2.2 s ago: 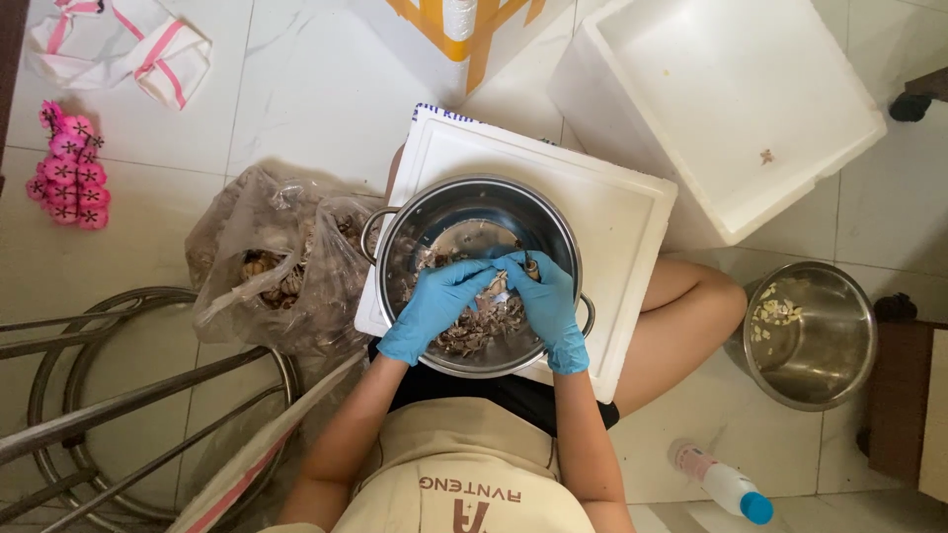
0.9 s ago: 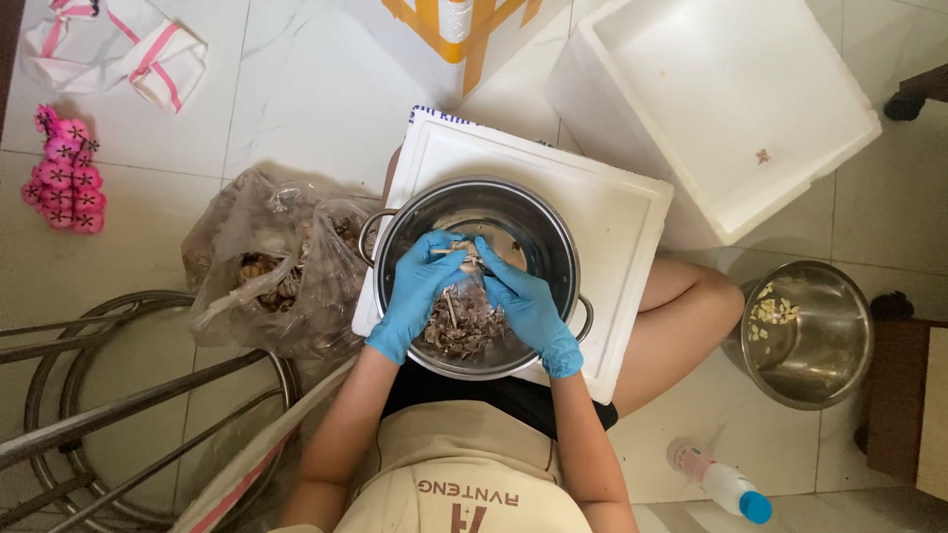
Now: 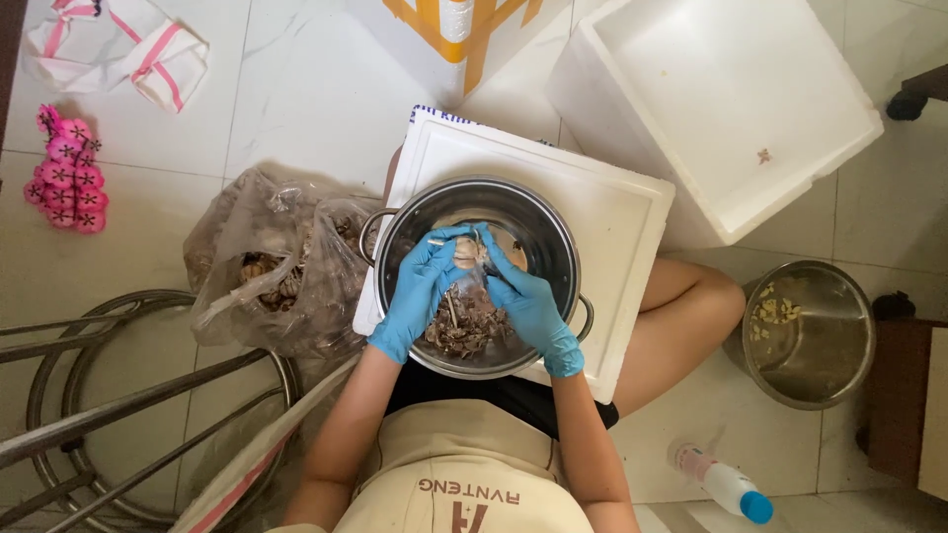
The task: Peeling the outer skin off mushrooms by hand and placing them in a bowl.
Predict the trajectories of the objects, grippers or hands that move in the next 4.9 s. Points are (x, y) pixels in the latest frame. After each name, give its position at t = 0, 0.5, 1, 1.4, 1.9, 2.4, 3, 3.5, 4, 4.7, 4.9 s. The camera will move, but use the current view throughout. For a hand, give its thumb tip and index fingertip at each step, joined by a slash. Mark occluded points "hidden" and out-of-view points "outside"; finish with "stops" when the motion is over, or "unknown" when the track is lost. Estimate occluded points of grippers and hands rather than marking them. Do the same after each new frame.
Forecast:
small knife with pale handle: (483, 246) (484, 249) (513, 290) (499, 265) (508, 257) (520, 260) (540, 278) (525, 319) (521, 263) hidden hidden
garlic bulb piece with stalk: (467, 252) (473, 256) (483, 269) (482, 265) (487, 255) (492, 266) (507, 283) (509, 277) (490, 259) (507, 244) (507, 244)
left hand: (454, 252)/(463, 239) (482, 264)/(481, 243) (484, 290)/(490, 237) (489, 272)/(478, 221) (489, 265)/(484, 235) (498, 281)/(493, 250) (504, 288)/(505, 265) (493, 278)/(490, 267) (481, 263)/(479, 244) (465, 272)/(473, 265) (477, 275)/(472, 266)
right hand: (492, 283)/(492, 249) (494, 280)/(494, 252) (518, 280)/(506, 262) (503, 283)/(503, 257) (506, 278)/(510, 255) (521, 261)/(525, 242) (516, 270)/(514, 278) (531, 259)/(520, 273) (495, 258)/(515, 247) (491, 285)/(494, 257) (492, 282)/(490, 261)

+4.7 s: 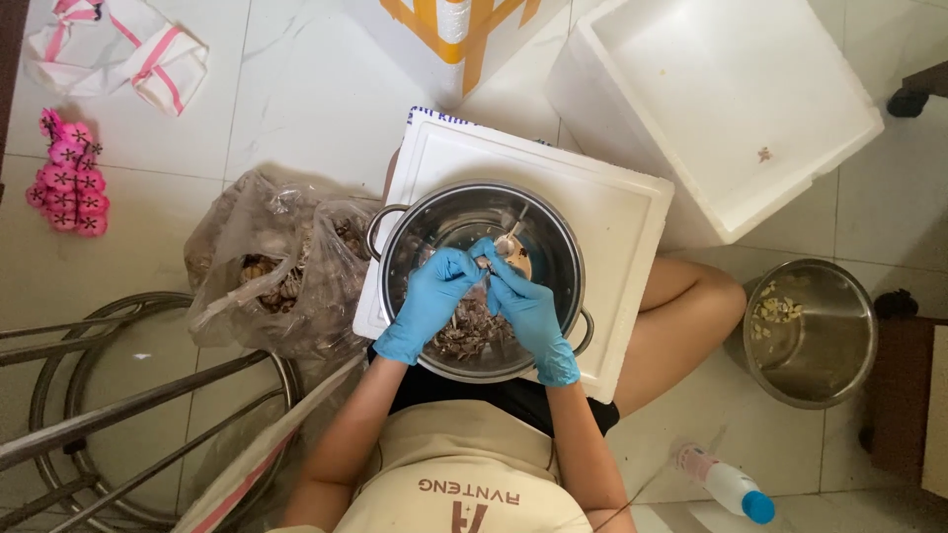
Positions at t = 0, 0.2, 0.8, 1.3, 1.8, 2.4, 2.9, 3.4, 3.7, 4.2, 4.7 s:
garlic clove: (483, 264) (488, 264) (489, 264) (493, 268) (491, 269) (496, 268) (495, 273) (498, 274) (498, 295) (496, 305) (494, 312)
left hand: (470, 273)/(478, 266) (481, 276)/(476, 267) (483, 268)/(482, 252) (476, 275)/(479, 253) (488, 267)/(483, 256) (487, 293)/(495, 257) (481, 300)/(495, 261) (500, 277)/(495, 255) (490, 295)/(483, 276) (495, 299)/(485, 285) (490, 307)/(482, 295)
right hand: (495, 286)/(499, 258) (496, 283)/(494, 262) (500, 281)/(499, 258) (502, 285)/(504, 265) (502, 288)/(504, 271) (511, 265)/(501, 283) (511, 261)/(513, 299) (505, 286)/(504, 263) (500, 310)/(501, 277) (497, 323)/(501, 287) (492, 329)/(492, 292)

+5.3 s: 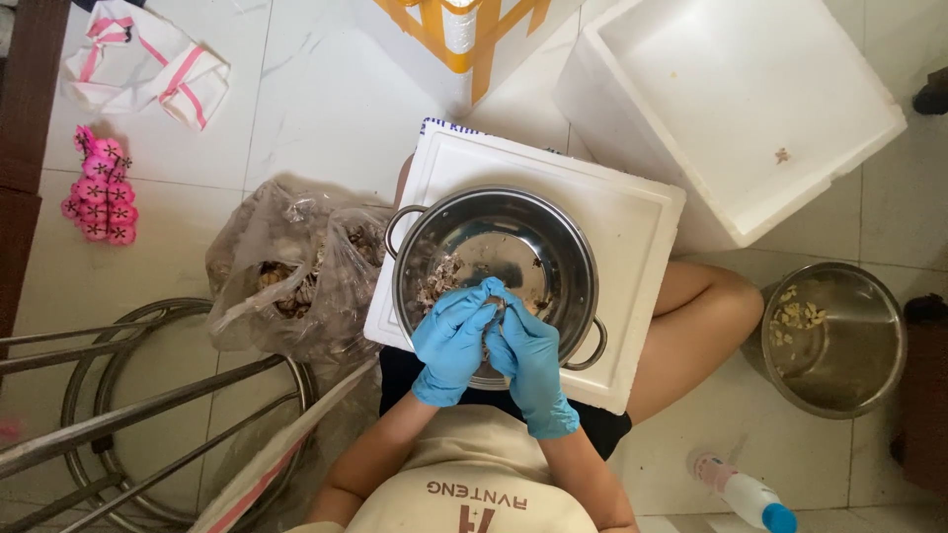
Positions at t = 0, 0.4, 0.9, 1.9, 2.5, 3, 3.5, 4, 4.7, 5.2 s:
small knife with pale handle: (501, 317) (506, 338) (502, 314) (508, 333) (507, 331) (507, 330) hidden hidden hidden hidden
left hand: (493, 305)/(486, 295) (491, 295)/(487, 290) (490, 291)/(484, 286) (490, 291)/(488, 285) (492, 285)/(501, 302) (487, 280)/(487, 314) (487, 283)/(489, 320) (487, 285)/(492, 317) (487, 284)/(492, 318) (485, 278)/(503, 295)

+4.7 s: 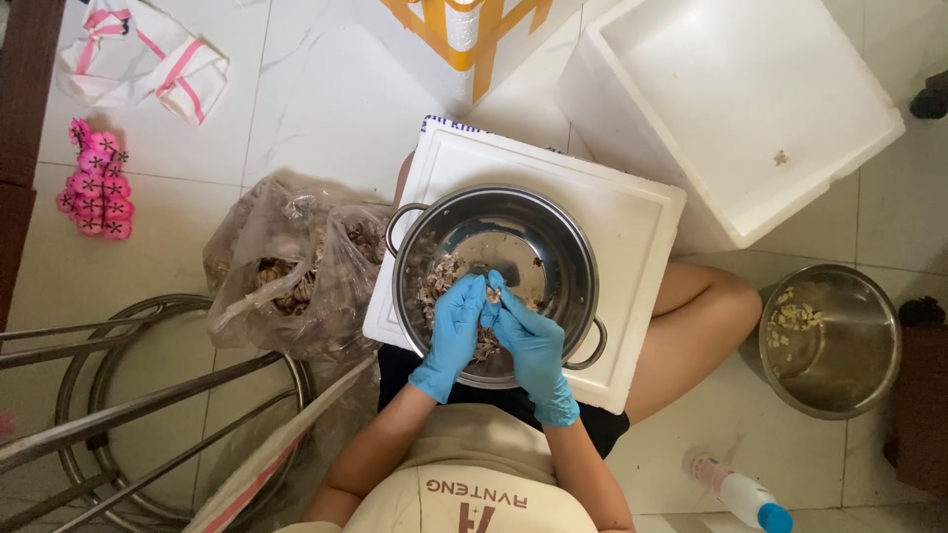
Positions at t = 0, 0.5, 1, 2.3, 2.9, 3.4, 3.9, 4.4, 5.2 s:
small knife with pale handle: hidden hidden hidden hidden (499, 294) (508, 290) (517, 287) (525, 283) (518, 295)
left hand: (490, 283)/(494, 316) (488, 276)/(506, 294) (480, 271)/(498, 295) (485, 271)/(493, 299) (482, 269)/(501, 267) (489, 278)/(494, 256) (480, 278)/(495, 253) (490, 327)/(492, 316) (489, 306)/(488, 295)
right hand: (498, 318)/(500, 287) (503, 307)/(505, 282) (496, 311)/(500, 289) (502, 295)/(512, 264) (491, 303)/(501, 267) (490, 306)/(500, 274) (494, 305)/(501, 276) (511, 288)/(516, 276) (480, 305)/(495, 291)

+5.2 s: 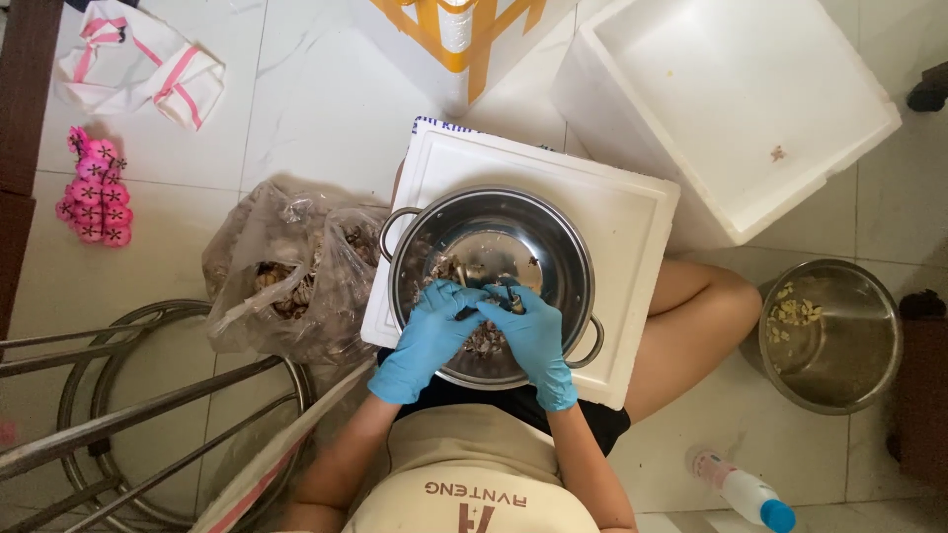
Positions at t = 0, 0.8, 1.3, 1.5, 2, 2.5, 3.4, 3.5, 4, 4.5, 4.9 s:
left hand: (486, 308)/(485, 296) (495, 317)/(493, 293) (485, 310)/(490, 284) (478, 316)/(490, 287) (488, 319)/(501, 298) (486, 324)/(486, 304) (496, 293)/(490, 275) (488, 276)/(484, 264) (484, 293)/(482, 294) (481, 289)/(483, 300) (482, 289)/(488, 300)
right hand: (477, 306)/(491, 293) (500, 300)/(498, 306) (492, 314)/(490, 308) (488, 318)/(486, 310) (492, 316)/(489, 319) (499, 316)/(490, 312) (502, 296)/(496, 295) (501, 295)/(497, 297) (494, 307)/(491, 314) (500, 320)/(500, 273) (497, 325)/(500, 290)

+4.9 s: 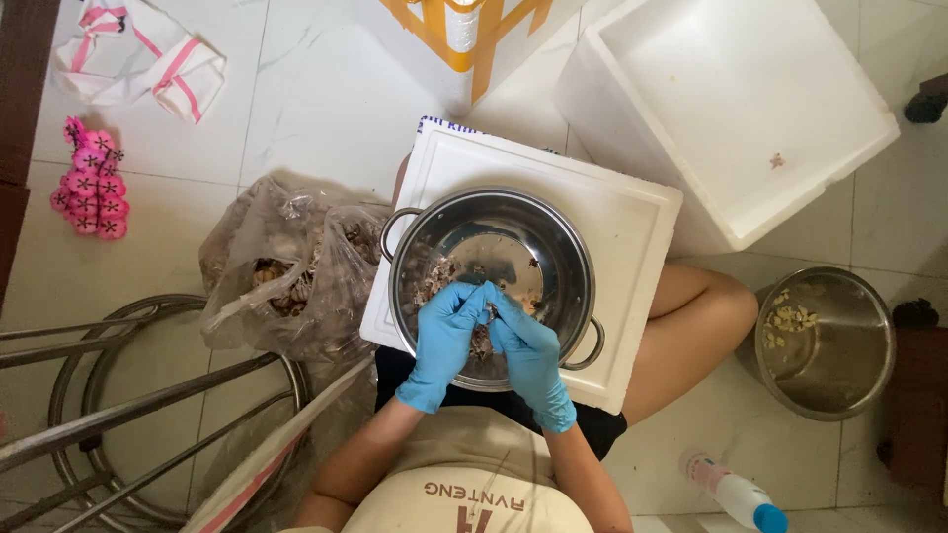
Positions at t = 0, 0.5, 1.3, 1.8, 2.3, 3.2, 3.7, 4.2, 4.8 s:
small knife with pale handle: hidden (529, 274) (540, 286) (543, 289) (550, 290) hidden hidden hidden hidden
left hand: (486, 290)/(491, 301) (454, 262)/(460, 272) (461, 297)/(455, 296) (465, 297)/(455, 295) (465, 303)/(470, 286) (493, 279)/(494, 272) (502, 296)/(494, 281) (498, 294)/(492, 290) (506, 294)/(497, 288)
right hand: (499, 326)/(504, 291) (531, 284)/(537, 260) (522, 285)/(525, 283) (521, 282)/(536, 268) (531, 281)/(537, 262) (515, 307)/(511, 266) (511, 313)/(508, 279) (508, 308)/(506, 274) (504, 309)/(514, 271)

